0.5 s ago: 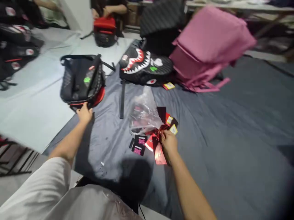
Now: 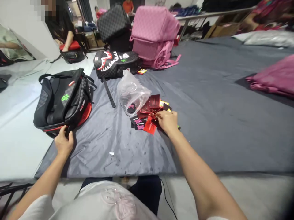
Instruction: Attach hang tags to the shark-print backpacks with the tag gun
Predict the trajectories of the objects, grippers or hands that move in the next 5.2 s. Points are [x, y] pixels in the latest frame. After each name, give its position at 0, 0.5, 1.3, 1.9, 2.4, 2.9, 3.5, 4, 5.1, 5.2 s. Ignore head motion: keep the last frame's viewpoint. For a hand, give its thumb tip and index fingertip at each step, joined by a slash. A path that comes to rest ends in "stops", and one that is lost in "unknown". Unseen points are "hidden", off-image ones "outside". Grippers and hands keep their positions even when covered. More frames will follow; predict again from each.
black checkered backpack with red trim: [63, 101] [59, 111] stops
red hang tag set with yellow label: hidden hidden [160, 125] [165, 171] [77, 170] [80, 166] [89, 134] [92, 137] [80, 133] [82, 136]
left hand: [71, 134]/[63, 128] [144, 130]/[149, 123] [110, 146]/[111, 139] [110, 170]/[113, 158] [68, 158]/[72, 157] [62, 150]/[66, 147] [70, 140]/[70, 135] [69, 142]/[72, 139] stops
right hand: [157, 115]/[155, 115] [152, 122]/[150, 122] [165, 107]/[163, 104] [179, 157]/[174, 153] [73, 154]/[70, 155] [82, 143]/[77, 144] [79, 131]/[78, 133] [87, 125]/[85, 125] [85, 141]/[86, 136] [87, 135]/[88, 130]

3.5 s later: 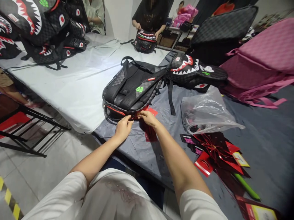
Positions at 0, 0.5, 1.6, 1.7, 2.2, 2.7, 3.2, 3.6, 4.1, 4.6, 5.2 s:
red hang tag set with yellow label: [149, 125] [149, 129] [140, 119] [139, 122] [141, 122] [137, 126] [138, 128] [138, 128] [139, 129] stops
left hand: [131, 121]/[132, 116] [128, 120]/[129, 120] [131, 122]/[133, 121] [131, 121]/[133, 121] [131, 119]/[134, 119] [128, 116]/[129, 116] [128, 121]/[130, 123] [128, 122]/[131, 124] [128, 124]/[132, 120] [129, 124]/[134, 118] [130, 124]/[133, 117]
right hand: [138, 117]/[136, 117] [149, 116]/[146, 114] [140, 128]/[139, 124] [142, 124]/[143, 119] [144, 114]/[141, 114] [131, 115]/[129, 114] [131, 121]/[130, 122] [131, 121]/[131, 124] [131, 123]/[132, 126] [132, 124]/[132, 125] [132, 122]/[134, 123]

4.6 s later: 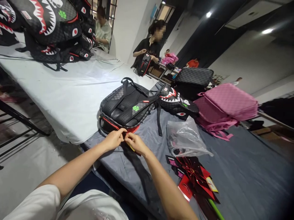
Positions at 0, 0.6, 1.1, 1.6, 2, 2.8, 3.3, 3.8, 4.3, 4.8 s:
red hang tag set with yellow label: [132, 147] [129, 147] [126, 147] [128, 143] [128, 143] [129, 142] [128, 140] [127, 137] [126, 135] [126, 134]
left hand: [123, 140]/[128, 134] [123, 139]/[128, 133] [123, 139]/[127, 133] [124, 137]/[125, 131] [126, 138]/[126, 133] [127, 137]/[126, 132] [127, 137]/[126, 132] stops
right hand: [126, 140]/[126, 141] [126, 138]/[127, 139] [126, 139]/[128, 140] [126, 138]/[127, 134] [127, 137]/[127, 133] [128, 137]/[127, 133] [128, 136]/[128, 133] [128, 135]/[128, 132] [128, 135]/[127, 132] [130, 136]/[130, 134]

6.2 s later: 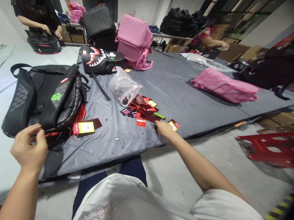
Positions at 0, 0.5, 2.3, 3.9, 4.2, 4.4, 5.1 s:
black checkered backpack with red trim: [45, 103] [49, 102] [82, 153] [82, 153] [82, 153] [82, 153] [62, 172]
red hang tag set with yellow label: [173, 126] [150, 102] [155, 100] stops
green lighter: [159, 116] [159, 116] [159, 116] hidden hidden hidden [192, 125]
left hand: [45, 131]/[40, 124] [60, 134]/[44, 120] unknown
right hand: [161, 126]/[157, 125] [152, 98]/[150, 97] unknown

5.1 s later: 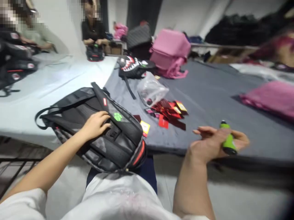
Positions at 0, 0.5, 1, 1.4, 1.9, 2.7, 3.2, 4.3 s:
black checkered backpack with red trim: [99, 130] [113, 132] [124, 130] [125, 128] [119, 122] [98, 127] [105, 134] [121, 142]
red hang tag set with yellow label: [144, 127] [144, 127] [144, 127] [144, 127] [144, 127] [144, 127] [155, 129] [188, 175]
green lighter: [227, 138] [126, 136] [148, 124] [155, 129] [167, 127] [131, 129] [160, 138] [153, 167]
left hand: [110, 122]/[111, 116] [118, 140]/[118, 126] [131, 144]/[136, 135] [121, 110]/[114, 106] [122, 118]/[116, 112] [106, 134]/[99, 131] [104, 123]/[101, 119] [136, 137]/[132, 134]
right hand: [225, 128]/[231, 133] [126, 140]/[121, 138] [140, 127]/[140, 120] [145, 133]/[147, 126] [152, 131]/[160, 115] [122, 133]/[118, 128] [157, 137]/[157, 132] [142, 157]/[139, 154]

